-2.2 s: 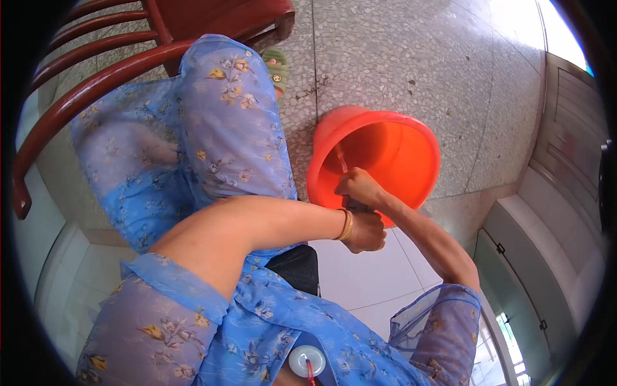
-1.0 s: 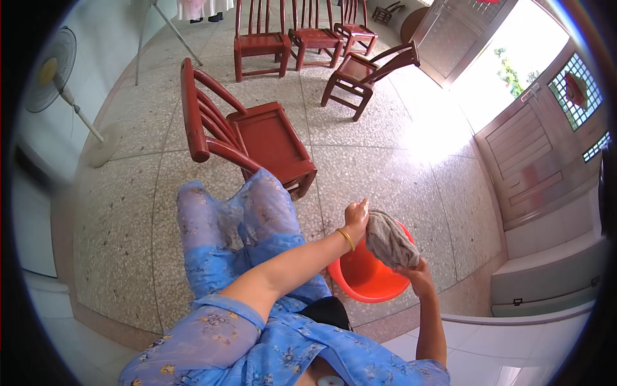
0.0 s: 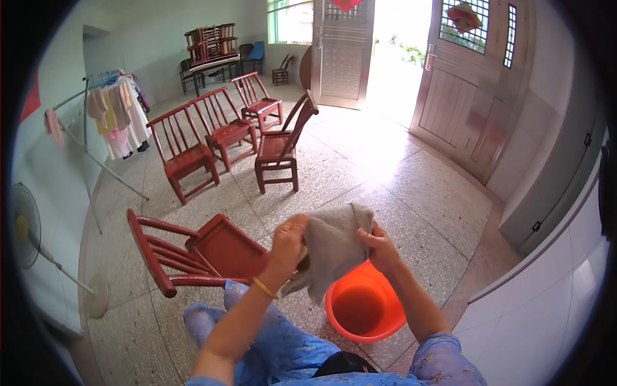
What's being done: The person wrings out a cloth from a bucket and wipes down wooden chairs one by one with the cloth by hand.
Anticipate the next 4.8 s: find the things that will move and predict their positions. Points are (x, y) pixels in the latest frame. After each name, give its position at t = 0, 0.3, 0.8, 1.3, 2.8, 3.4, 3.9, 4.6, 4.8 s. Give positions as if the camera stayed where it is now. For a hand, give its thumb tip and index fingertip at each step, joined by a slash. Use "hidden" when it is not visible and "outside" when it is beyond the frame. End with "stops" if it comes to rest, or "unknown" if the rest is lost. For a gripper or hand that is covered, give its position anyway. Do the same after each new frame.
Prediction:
grey-beige cloth: (333, 245) (321, 248) (313, 237) (281, 271) (152, 234) (162, 255) (145, 232) (209, 274) (236, 273)
red wooden chair: (207, 253) (207, 253) (207, 253) (207, 253) (203, 266) stops
left hand: (307, 218)/(317, 225) (286, 195)/(294, 200) (274, 216)/(266, 211) (337, 275)/(334, 266) (154, 275)/(150, 268) (154, 281)/(153, 272) (156, 284)/(153, 275) (159, 266)/(158, 266) (160, 265)/(158, 265)
right hand: (360, 230)/(355, 218) (363, 239)/(359, 218) (338, 227)/(347, 224) (288, 256)/(286, 253) (138, 237)/(137, 234) (144, 255)/(137, 246) (132, 232)/(131, 228) (190, 269)/(193, 261) (220, 276)/(225, 276)

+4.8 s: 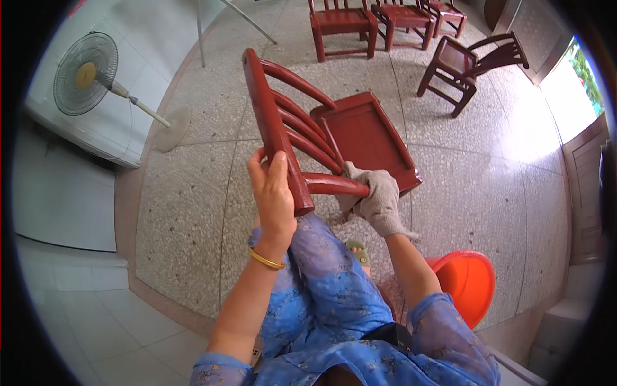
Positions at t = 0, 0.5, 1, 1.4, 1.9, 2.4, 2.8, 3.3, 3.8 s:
grey-beige cloth: (378, 198) (336, 201) (381, 200) (338, 202) (384, 200) (337, 202) (380, 204) (337, 201) (392, 203)
red wooden chair: (331, 147) (345, 152) (342, 147) (347, 148) (344, 147) (348, 147) (344, 145) (350, 146) (351, 150)
right hand: (353, 189)/(360, 194) (311, 171)/(314, 163) (361, 198)/(359, 192) (318, 183)/(318, 178) (363, 196)/(361, 187) (318, 181)/(314, 174) (362, 196)/(361, 192) (310, 177)/(310, 176) (350, 191)/(348, 185)

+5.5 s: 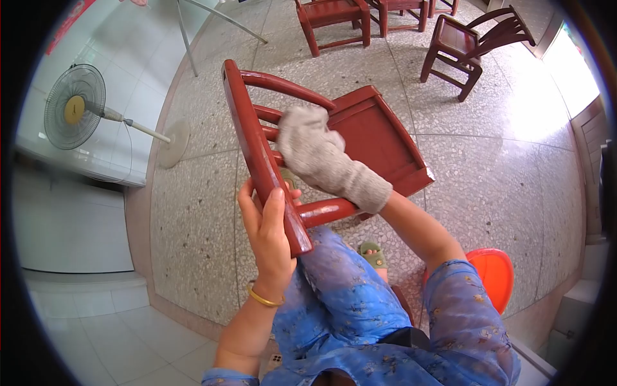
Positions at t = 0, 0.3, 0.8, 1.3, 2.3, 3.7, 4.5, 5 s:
grey-beige cloth: (326, 159) (362, 169) (320, 165) (358, 173) (357, 171) (311, 150) (306, 148) (345, 163)
red wooden chair: (333, 154) (330, 154) (332, 153) (330, 150) (322, 158) (312, 154) (316, 158) (314, 147)
right hand: (317, 136)/(311, 127) (338, 166)/(335, 160) (284, 158)/(279, 153) (333, 180)/(327, 175) (327, 180)/(322, 168) (281, 160)/(275, 140) (270, 153)/(266, 134) (327, 179)/(319, 156)

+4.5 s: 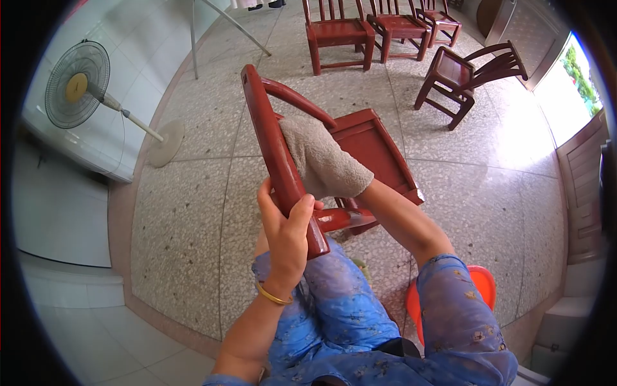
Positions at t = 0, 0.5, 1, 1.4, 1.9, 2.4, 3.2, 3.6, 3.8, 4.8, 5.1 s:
grey-beige cloth: (323, 159) (348, 178) (315, 135) (335, 157) (310, 127) (334, 152) (456, 260) (485, 305) (488, 313) (484, 228) (385, 184)
red wooden chair: (335, 169) (328, 168) (333, 168) (331, 170) (333, 163) (331, 167) (331, 163) (320, 162) (288, 165) (217, 198) (217, 198)
left hand: (307, 198)/(289, 177) (306, 199)/(285, 176) (304, 197)/(286, 176) (306, 199)/(284, 173) (305, 201)/(283, 175) (308, 198)/(279, 173) (302, 186)/(304, 192) (245, 145)/(249, 150) (197, 159)/(202, 163) (375, 214)/(389, 220) (411, 189)/(412, 165)
right hand: (288, 161)/(286, 142) (331, 192)/(324, 170) (280, 121)/(282, 114) (308, 140)/(304, 145) (288, 119)/(285, 115) (314, 152)/(313, 147) (422, 270)/(429, 262) (469, 303)/(474, 298) (481, 305)/(485, 301) (482, 236)/(479, 228) (428, 179)/(426, 170)

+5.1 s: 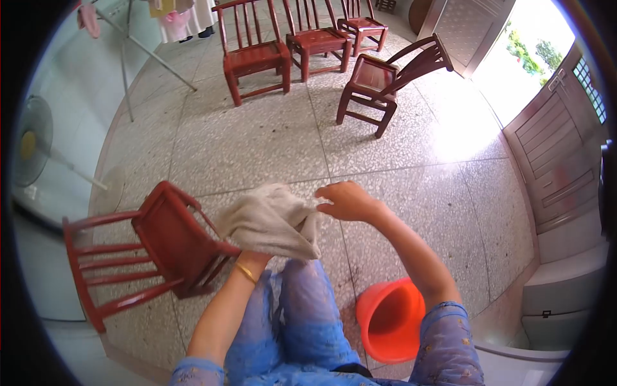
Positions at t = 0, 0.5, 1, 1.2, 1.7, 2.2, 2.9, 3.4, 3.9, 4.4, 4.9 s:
grey-beige cloth: (272, 223) (293, 169) (268, 162) (264, 173) (276, 176) (274, 211) (389, 246) (436, 273) (421, 291) (318, 253) (213, 176)
red wooden chair: (383, 84) (383, 84) (383, 84) (380, 82) (351, 95) (307, 123) (320, 145) (334, 129) (317, 180) (264, 205) (235, 175)
left hand: (299, 225)/(297, 200) (310, 173)/(308, 154) (306, 150)/(305, 145) (291, 157)/(286, 152) (274, 171)/(262, 166) (278, 200)/(268, 199) (349, 219)/(342, 198) (381, 102)/(378, 104) (268, 159)/(281, 168) (182, 192)/(212, 189) (184, 197)/(202, 191)
right hand: (319, 209)/(320, 199) (383, 111)/(389, 109) (405, 71)/(411, 73) (414, 74)/(414, 72) (365, 83)/(364, 79) (258, 110)/(264, 102) (363, 227)/(368, 216) (424, 253)/(427, 247) (397, 275)/(386, 267) (270, 261)/(275, 234) (214, 190)/(201, 171)

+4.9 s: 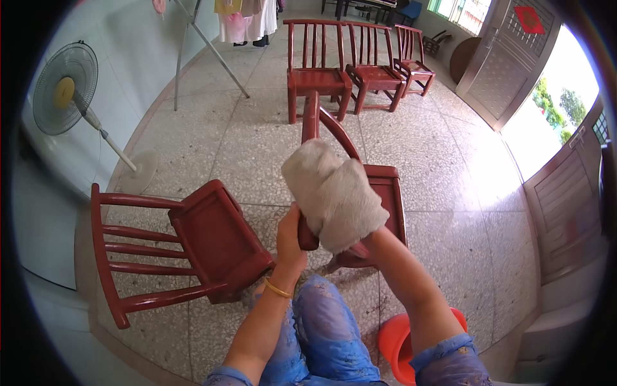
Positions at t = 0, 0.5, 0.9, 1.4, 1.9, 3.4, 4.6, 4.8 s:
grey-beige cloth: (334, 195) (335, 108) (342, 237) (322, 126) (340, 140) (309, 221) (314, 216) (313, 207)
red wooden chair: (355, 198) (343, 195) (343, 206) (326, 209) (336, 222) (343, 204) stops
left hand: (294, 208)/(312, 206) (301, 205)/(326, 211) (291, 217)/(310, 207) (291, 213)/(306, 203) (285, 209)/(301, 205) (295, 225)/(307, 209) (295, 228)/(312, 214) (294, 224)/(305, 211)
right hand: (331, 208)/(321, 187) (330, 117)/(326, 111) (329, 236)/(340, 193) (313, 131)/(308, 124) (344, 142)/(338, 131) (307, 211)/(300, 200) (324, 216)/(318, 186) (311, 211)/(299, 184)

